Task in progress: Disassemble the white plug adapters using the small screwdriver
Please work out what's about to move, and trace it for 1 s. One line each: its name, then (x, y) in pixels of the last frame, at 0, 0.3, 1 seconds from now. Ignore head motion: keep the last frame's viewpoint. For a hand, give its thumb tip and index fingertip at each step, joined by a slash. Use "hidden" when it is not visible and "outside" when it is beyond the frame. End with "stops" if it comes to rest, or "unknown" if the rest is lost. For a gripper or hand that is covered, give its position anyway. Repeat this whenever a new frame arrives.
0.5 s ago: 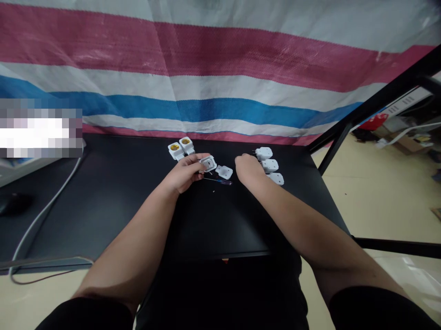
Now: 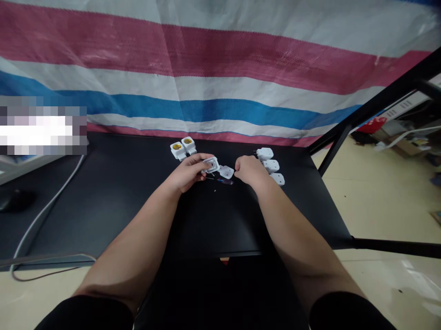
small brass contact piece: hidden (234, 164) (220, 167)
right hand: (240, 174)/(236, 172) (234, 165)/(231, 164) (220, 170)/(221, 169)

